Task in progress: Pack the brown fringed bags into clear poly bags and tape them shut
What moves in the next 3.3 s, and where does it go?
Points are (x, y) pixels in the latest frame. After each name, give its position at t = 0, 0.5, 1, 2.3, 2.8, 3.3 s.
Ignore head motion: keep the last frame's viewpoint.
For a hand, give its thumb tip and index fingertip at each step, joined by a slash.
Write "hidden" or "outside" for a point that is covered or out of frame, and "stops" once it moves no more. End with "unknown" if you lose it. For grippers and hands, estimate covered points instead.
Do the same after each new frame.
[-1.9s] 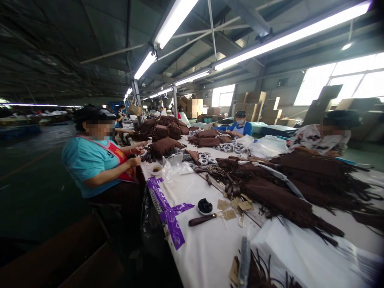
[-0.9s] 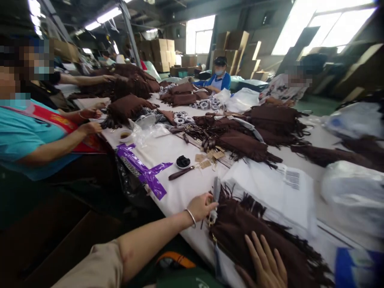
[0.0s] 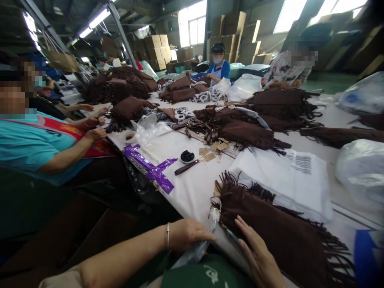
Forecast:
brown fringed bag: (273, 232) (276, 231) (277, 235) (279, 233) (282, 235) (272, 225)
left hand: (204, 246)/(217, 240) (231, 252)/(235, 246) (211, 212)/(214, 222) (242, 224)/(249, 203) (252, 243)/(252, 208) (229, 197)/(227, 193)
right hand: (240, 243)/(237, 223) (260, 224)/(247, 216) (239, 242)/(232, 220) (232, 246)/(226, 231) (247, 257)/(242, 239) unknown

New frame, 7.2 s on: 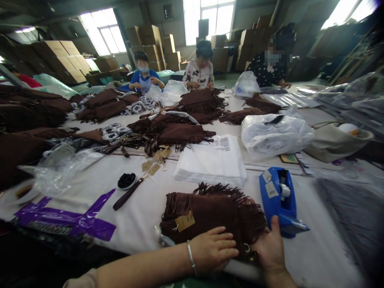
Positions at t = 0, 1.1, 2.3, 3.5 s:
brown fringed bag: (213, 220) (199, 214) (196, 229) (193, 214)
left hand: (229, 260)/(238, 252) (209, 185)/(211, 193) (197, 248)/(204, 225) (130, 179)/(130, 180)
right hand: (274, 216)/(249, 201) (222, 184)/(213, 189) (219, 210)/(213, 196) (203, 227)/(198, 208)

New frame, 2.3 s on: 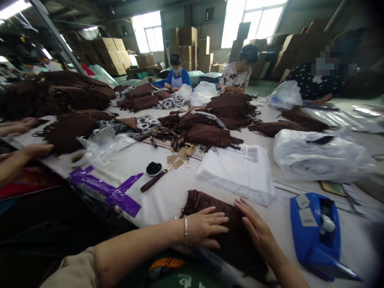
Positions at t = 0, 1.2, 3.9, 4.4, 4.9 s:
brown fringed bag: (225, 230) (220, 216) hidden hidden (214, 232)
clear poly bag: (237, 170) (237, 170) hidden hidden (259, 207)
left hand: (218, 249)/(228, 230) (158, 166)/(158, 168) unknown
right hand: (245, 219)/(238, 203) (222, 231)/(222, 211) unknown

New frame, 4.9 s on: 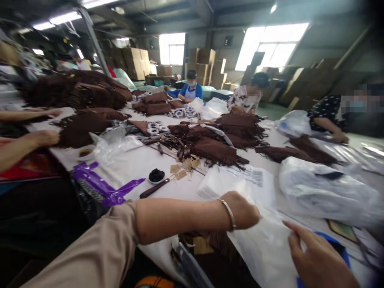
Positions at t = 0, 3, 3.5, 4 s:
brown fringed bag: (213, 260) (227, 269) (229, 279) (234, 268)
clear poly bag: (264, 240) (238, 258) (235, 274) (238, 258)
left hand: (261, 222)/(248, 218) (177, 249)/(180, 251) (176, 270)/(177, 279) (188, 243)/(188, 222)

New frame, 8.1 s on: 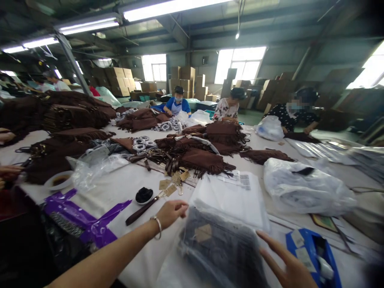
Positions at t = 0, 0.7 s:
brown fringed bag: (222, 252) (215, 236)
clear poly bag: (222, 240) (220, 215)
left hand: (189, 211)/(189, 212) (204, 185)/(202, 182)

